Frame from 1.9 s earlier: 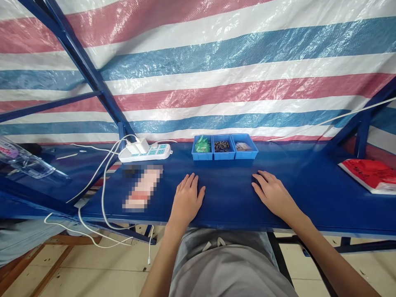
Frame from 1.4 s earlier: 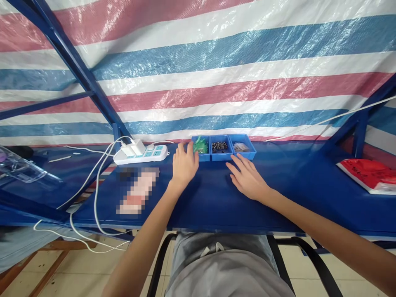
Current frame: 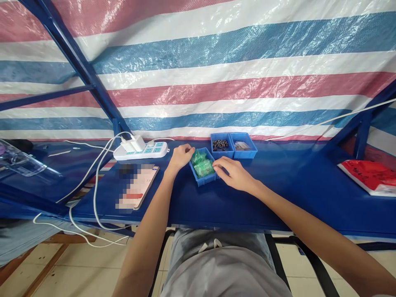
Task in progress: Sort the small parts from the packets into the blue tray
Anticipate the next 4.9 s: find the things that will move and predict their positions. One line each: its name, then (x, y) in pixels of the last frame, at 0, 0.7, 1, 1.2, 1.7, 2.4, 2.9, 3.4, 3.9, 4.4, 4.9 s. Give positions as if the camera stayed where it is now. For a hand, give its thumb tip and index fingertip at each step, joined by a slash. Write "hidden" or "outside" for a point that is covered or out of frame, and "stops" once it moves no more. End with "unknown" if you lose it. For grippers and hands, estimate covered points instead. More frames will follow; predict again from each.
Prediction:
blue plastic tray: (203, 167) (206, 168) (209, 167) (211, 164) (212, 164) (211, 162) (212, 160) (217, 157) (213, 161) (197, 155) (189, 153)
bunch of green packets: (202, 164) (206, 165) (209, 164) (214, 165) (220, 172) (230, 166) (229, 171) (237, 169) (234, 171) (232, 173) (227, 178)
left hand: (194, 148)/(191, 155) (199, 140)/(205, 145) (201, 142)/(202, 150) (209, 148)/(204, 152) (215, 155)/(214, 150) (208, 150)/(203, 150) (215, 153)/(210, 150) (223, 158)/(222, 153) (211, 157)/(214, 149) (183, 143)/(184, 141) (215, 164)/(215, 153)
right hand: (216, 169)/(213, 171) (215, 179)/(200, 167) (216, 178)/(203, 159) (219, 177)/(206, 156) (220, 178)/(209, 167) (235, 173)/(225, 163) (239, 182)/(228, 162) (216, 180)/(208, 166) (216, 188)/(212, 183) (217, 197)/(212, 183) (228, 167)/(226, 162)

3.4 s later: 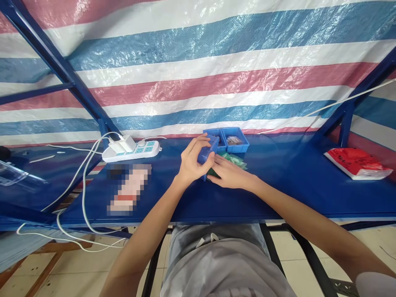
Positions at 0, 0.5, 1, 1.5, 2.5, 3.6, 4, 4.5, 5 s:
blue plastic tray: (207, 153) (205, 157) (189, 153) (180, 151) (192, 141) stops
bunch of green packets: (229, 164) (227, 166) (225, 168) (220, 173) (220, 173) (223, 173) (221, 175) stops
left hand: (214, 154)/(212, 148) (202, 154)/(205, 146) (174, 141)/(175, 139) (208, 160)/(207, 150) (204, 149)/(208, 146) (228, 180)/(226, 172) (221, 173)/(218, 173) (217, 166)/(218, 163) (205, 149)/(209, 147)
right hand: (208, 177)/(200, 163) (209, 184)/(205, 180) (210, 193)/(206, 180) (220, 163)/(219, 158) (231, 154)/(228, 152) (232, 155)/(228, 153) (230, 153)/(228, 153) (232, 154)/(231, 151) (230, 150)/(225, 145)

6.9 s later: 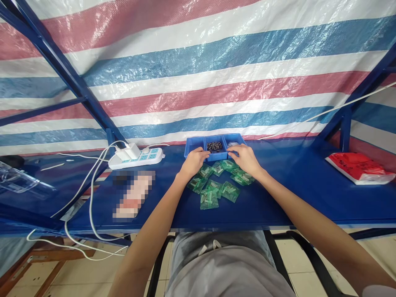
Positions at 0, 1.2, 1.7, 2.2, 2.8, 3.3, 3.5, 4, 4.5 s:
blue plastic tray: (215, 148) (229, 144) (220, 154) (216, 157) (215, 156) (218, 156) (221, 156) (236, 137) (218, 136)
pile of small dark metal parts: (215, 147) (228, 145) (223, 161) (218, 165) (220, 174) (223, 178) stops
left hand: (208, 154)/(211, 154) (222, 161)/(222, 156) (216, 194)/(216, 184) (218, 192)/(215, 180) stops

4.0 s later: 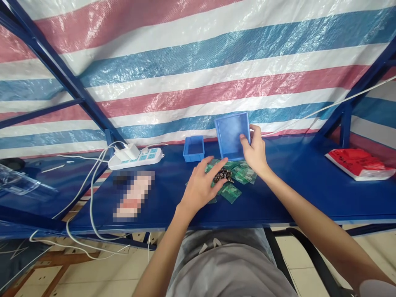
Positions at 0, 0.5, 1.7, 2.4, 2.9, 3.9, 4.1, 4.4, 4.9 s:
blue plastic tray: (233, 136) (216, 135) (212, 148) stops
blue plastic tray: (234, 141) (234, 141) (235, 145) (217, 143) (217, 145) (222, 140) (222, 140) (218, 143) (217, 145)
clear packets of small parts: hidden (234, 144) (235, 146) (219, 149) (219, 151) (211, 174) (211, 178) stops
left hand: (225, 179)/(227, 161) (214, 150)/(210, 151) (209, 156)/(211, 150) (223, 157)/(216, 136) (222, 155)/(217, 152) (217, 164)/(213, 164) (221, 165)/(216, 155) (223, 162)/(225, 149) (223, 162)/(223, 162)
right hand: (244, 136)/(244, 128) (239, 139)/(237, 136) (247, 145)/(245, 148) (234, 147)/(231, 146) (228, 152)/(230, 146) (236, 151)/(234, 143) (235, 151)/(233, 143) (232, 155)/(228, 148) (231, 155)/(228, 148)

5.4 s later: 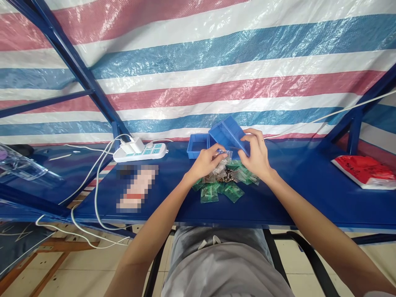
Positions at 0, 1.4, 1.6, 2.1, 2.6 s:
blue plastic tray: (230, 138) (240, 144) stops
left hand: (227, 154)/(225, 154) (206, 151)/(211, 149) (206, 152)/(212, 150) (208, 151)/(213, 150) (191, 168)/(195, 163)
right hand: (242, 150)/(241, 141) (251, 144)/(248, 142) (246, 144)/(245, 143) (247, 144)/(246, 141) (258, 164)/(259, 155)

